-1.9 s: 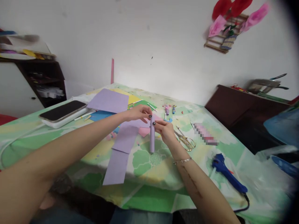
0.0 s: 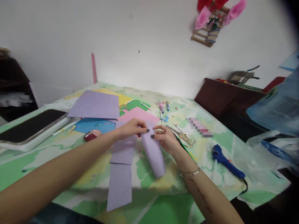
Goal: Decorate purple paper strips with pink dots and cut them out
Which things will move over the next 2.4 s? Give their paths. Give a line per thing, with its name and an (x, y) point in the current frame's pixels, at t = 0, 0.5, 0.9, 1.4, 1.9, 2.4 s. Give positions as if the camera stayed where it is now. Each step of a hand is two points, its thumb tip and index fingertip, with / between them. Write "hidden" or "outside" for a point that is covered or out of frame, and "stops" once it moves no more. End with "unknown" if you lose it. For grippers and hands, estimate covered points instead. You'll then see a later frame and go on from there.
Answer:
small purple paper strip: (153, 151) (158, 157) (160, 162) (157, 156) stops
left hand: (150, 131)/(146, 133) (148, 138)/(146, 138) (150, 151)/(151, 153) (158, 182)/(160, 160) (158, 175)/(159, 159) (158, 175)/(159, 157)
right hand: (152, 137)/(155, 129) (153, 142)/(155, 139) (155, 142)/(157, 142) (179, 128)/(178, 129) (178, 142)/(181, 140) (189, 124)/(191, 123)

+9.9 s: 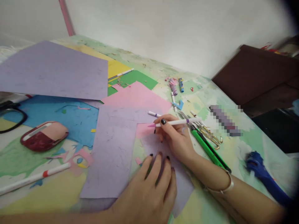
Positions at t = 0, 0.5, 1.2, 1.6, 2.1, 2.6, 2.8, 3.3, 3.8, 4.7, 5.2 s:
white marker with purple band and pink tip: (174, 123) (179, 130) stops
left hand: (170, 194)/(174, 172) (165, 186)/(172, 170) (167, 189)/(173, 172) (167, 188)/(172, 172) (166, 188)/(172, 172) (167, 189)/(172, 172) (166, 189)/(172, 172) (166, 188)/(173, 173) (166, 185)/(173, 172) stops
right hand: (162, 120)/(157, 122) (156, 134)/(165, 134) (156, 129)/(168, 134) (157, 129)/(170, 134) (157, 129)/(169, 134) (157, 129)/(169, 134) (157, 129)/(169, 134) (157, 130)/(169, 134) (157, 128)/(170, 134) (157, 130)/(169, 136) (157, 130)/(169, 137)

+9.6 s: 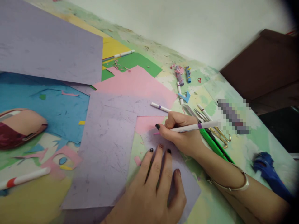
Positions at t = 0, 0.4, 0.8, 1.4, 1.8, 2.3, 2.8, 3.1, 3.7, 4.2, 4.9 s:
white marker with purple band and pink tip: (189, 128) (191, 128) (189, 128) (191, 128) (192, 123) (196, 139) (194, 134) stops
left hand: (170, 190)/(177, 175) (170, 190)/(177, 176) (170, 190)/(176, 175) (171, 193)/(177, 176) (170, 192)/(176, 175) (169, 196)/(177, 176) (168, 192)/(176, 176) stops
right hand: (160, 125)/(175, 133) (164, 127)/(180, 133) (160, 127)/(176, 134) (164, 127)/(180, 133) (161, 120)/(176, 127) (170, 135)/(183, 139) (170, 130)/(186, 140) (170, 131)/(184, 140) (169, 131)/(185, 141) (169, 134)/(187, 142) (170, 131)/(187, 141)

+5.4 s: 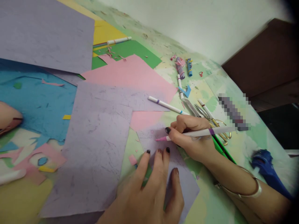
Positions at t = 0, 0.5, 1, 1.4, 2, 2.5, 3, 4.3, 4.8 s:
small purple paper strip: (173, 166) (173, 166) (173, 166) (173, 166) (173, 165) (173, 165) (173, 166) (178, 173) (175, 165)
white marker with purple band and pink tip: (196, 134) (196, 132) (197, 133) (196, 132) (196, 133) (196, 133) (198, 133) (206, 142) (204, 139)
left hand: (164, 191)/(174, 176) (164, 190)/(174, 176) (164, 192)/(173, 175) (164, 193)/(174, 176) (164, 193)/(174, 176) (165, 191)/(174, 176) (164, 192)/(174, 176) (171, 215)/(177, 175) (182, 206)/(178, 175)
right hand: (169, 130)/(189, 139) (168, 127)/(187, 138) (170, 129)/(190, 138) (168, 127)/(187, 138) (169, 128)/(188, 138) (168, 129)/(187, 139) (170, 128)/(190, 138) (171, 144)/(180, 140) (168, 137)/(185, 145)

